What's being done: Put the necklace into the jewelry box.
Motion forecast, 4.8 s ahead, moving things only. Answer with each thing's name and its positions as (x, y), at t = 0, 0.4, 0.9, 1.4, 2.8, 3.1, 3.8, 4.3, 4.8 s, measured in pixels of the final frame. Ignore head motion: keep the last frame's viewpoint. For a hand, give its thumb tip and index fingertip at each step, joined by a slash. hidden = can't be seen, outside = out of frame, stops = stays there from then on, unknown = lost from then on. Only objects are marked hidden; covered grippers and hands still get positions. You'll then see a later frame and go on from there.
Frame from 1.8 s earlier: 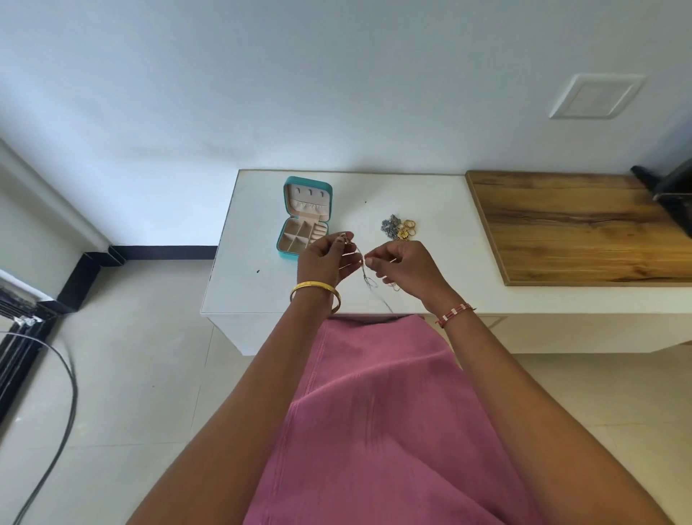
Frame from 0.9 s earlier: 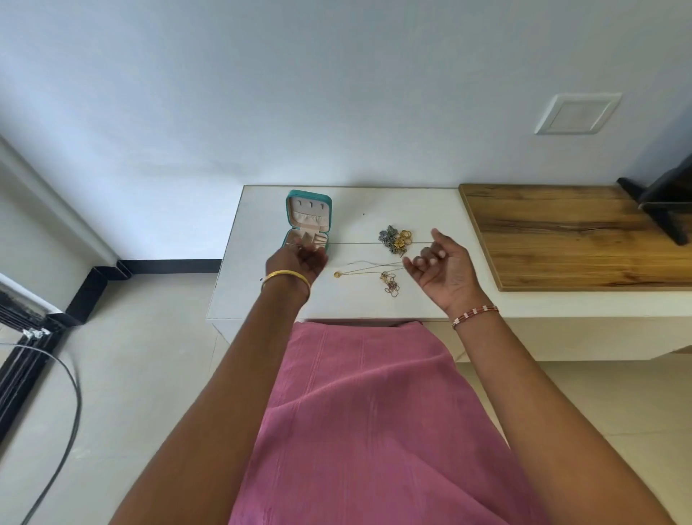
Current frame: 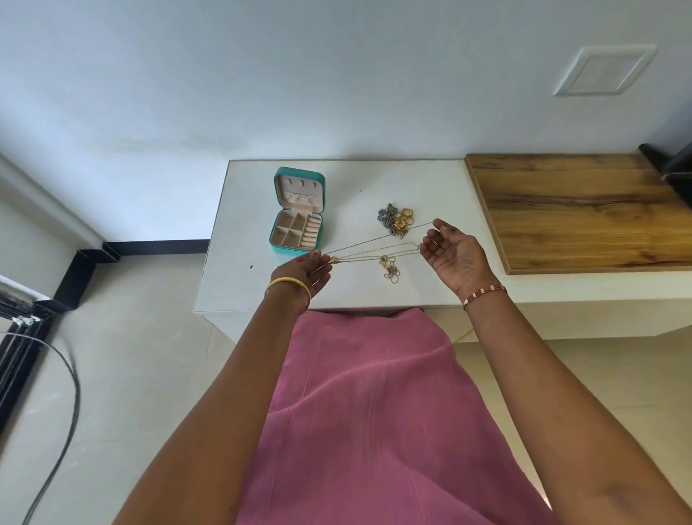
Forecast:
thin gold necklace with small charms: (390, 268) (390, 268) (390, 268) (390, 268) (387, 254) (380, 245) (382, 251) (377, 267) (379, 278)
left hand: (321, 255)/(322, 255) (328, 249)/(329, 249) (329, 257)/(329, 260) (329, 262)/(322, 259) (371, 264)/(378, 256) (377, 245)/(382, 237) (338, 267)/(346, 264) (336, 277)/(342, 264) (330, 272)/(344, 273)
right hand: (437, 231)/(433, 223) (433, 227)/(429, 222) (420, 236)/(417, 234) (418, 240)/(419, 239) (400, 235)/(398, 237) (399, 206)/(398, 210) (427, 217)/(431, 220) (419, 239)/(425, 239) (403, 271)/(404, 274)

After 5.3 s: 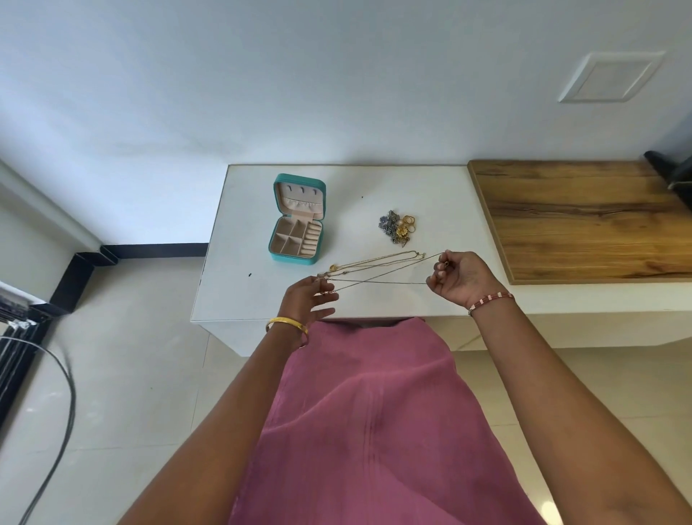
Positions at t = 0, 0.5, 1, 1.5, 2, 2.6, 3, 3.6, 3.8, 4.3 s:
thin gold necklace with small charms: (378, 279) (378, 272) (376, 273) (381, 279) (372, 270) (370, 247) (379, 260) (377, 282) (378, 277) (377, 274)
left hand: (320, 283)/(330, 285) (324, 265)/(320, 290) (327, 291)/(338, 285) (324, 289)/(341, 282) (333, 292)/(339, 284) (334, 245)/(329, 255) (330, 266)/(337, 264) (331, 286)/(332, 287) (331, 280)/(328, 281) (325, 281)/(324, 278)
right hand: (442, 255)/(443, 258) (437, 240)/(437, 246) (429, 245)/(426, 249) (425, 255)/(426, 258) (394, 224)/(389, 232) (410, 198)/(408, 209) (436, 237)/(431, 242) (425, 255)/(425, 262) (428, 257)/(430, 262) (424, 262)/(427, 261)

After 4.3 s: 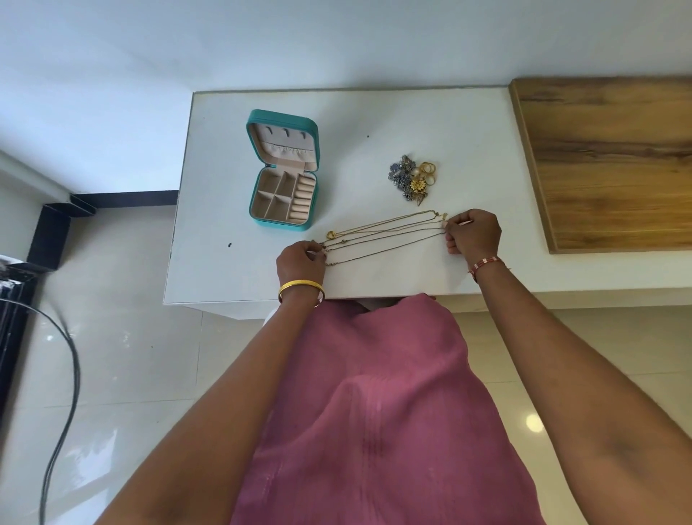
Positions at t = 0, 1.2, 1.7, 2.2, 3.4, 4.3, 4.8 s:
teal jewelry box: (283, 170) (284, 171) (323, 162) stops
thin gold necklace with small charms: (385, 244) (375, 245) (375, 245) (375, 245) (369, 245) (358, 260) (370, 284)
left hand: (322, 253)/(320, 247) (257, 224)/(253, 212) (302, 219)/(305, 211) (306, 244)/(309, 234) (360, 252)/(362, 261) (284, 238)/(281, 259) (339, 294)/(351, 311)
right hand: (445, 226)/(450, 226) (308, 227)/(306, 219) (364, 201)/(360, 201) (381, 253)/(376, 243) (385, 224)/(381, 229) (430, 211)/(456, 239) (417, 181)/(403, 204)

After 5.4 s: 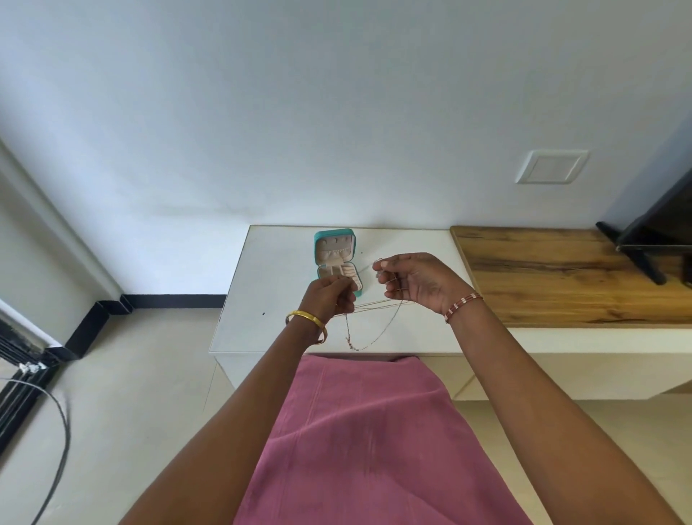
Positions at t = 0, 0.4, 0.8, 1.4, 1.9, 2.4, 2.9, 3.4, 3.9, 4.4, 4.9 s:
thin gold necklace with small charms: (369, 314) (367, 312) (368, 311) (367, 304) (358, 295) (354, 306) (349, 314) (356, 304) (359, 304) stops
left hand: (348, 280)/(357, 290) (334, 277)/(345, 285) (355, 288)/(368, 294) (368, 285)/(383, 288) (356, 277)/(371, 289) (354, 274)/(368, 284) (351, 282)/(360, 291) (355, 277)/(363, 283) (356, 276)/(363, 282) (346, 278)/(355, 276) (358, 286)/(361, 285)
right hand: (379, 268)/(373, 271) (388, 268)/(402, 283) (371, 255)/(365, 262) (365, 247)/(366, 247) (374, 262)/(374, 266) (373, 289)/(368, 297) (365, 288)/(354, 275) (363, 281)/(354, 272) (366, 279)/(362, 278) stops

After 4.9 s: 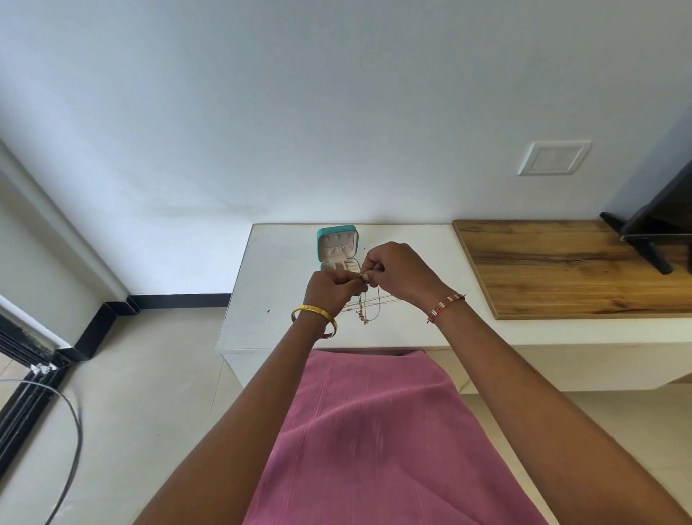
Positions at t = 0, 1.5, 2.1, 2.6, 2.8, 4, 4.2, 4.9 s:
thin gold necklace with small charms: (368, 299) (354, 286) (346, 254) (346, 253) (347, 255) (336, 241) (338, 240) (345, 243)
left hand: (361, 281)/(364, 280) (339, 263)/(348, 264) (334, 247)/(341, 252) (318, 240)/(318, 237) (324, 238)/(316, 223) (324, 228)/(327, 224) stops
right hand: (369, 273)/(365, 274) (368, 262)/(363, 267) (352, 245)/(352, 246) (343, 244)/(343, 248) (342, 241)/(344, 246) (338, 236)/(337, 236) (338, 229)/(339, 233) (348, 230)/(348, 231)

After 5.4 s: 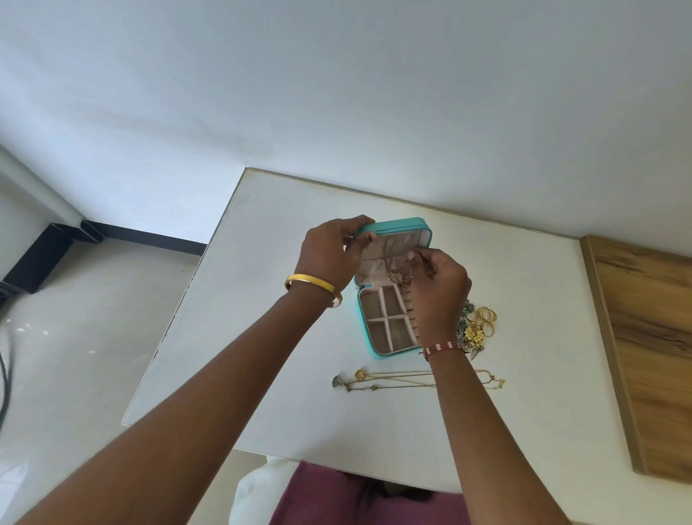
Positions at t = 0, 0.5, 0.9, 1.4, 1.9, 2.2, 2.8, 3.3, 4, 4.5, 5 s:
gold chain necklace with silvery pendant: (416, 386) (416, 386) (416, 386) (416, 386) (416, 386) (416, 386) (416, 386) (416, 386) (416, 386) (416, 386) (395, 405)
thin gold necklace with small charms: (398, 266) (389, 259) (393, 267) (387, 260) (390, 261) (393, 268) (389, 262) stops
left hand: (367, 229)/(370, 216) (368, 232)/(367, 214) (367, 232)/(368, 214) (359, 258)/(356, 228) (357, 257)/(364, 228) (358, 256)/(365, 229) (351, 267)/(361, 237) (351, 266)/(361, 237) (351, 285)/(339, 261) (371, 386)/(378, 369) (362, 415)/(376, 396)
right hand: (416, 252)/(416, 246) (385, 275)/(401, 263) (403, 273)/(411, 265) (405, 295)/(406, 282) (394, 268)/(395, 261) (416, 270)/(411, 260) (396, 294)/(398, 275) (397, 267)/(398, 266) (430, 312)/(423, 305) (412, 402)/(404, 373) (408, 417)/(402, 396)

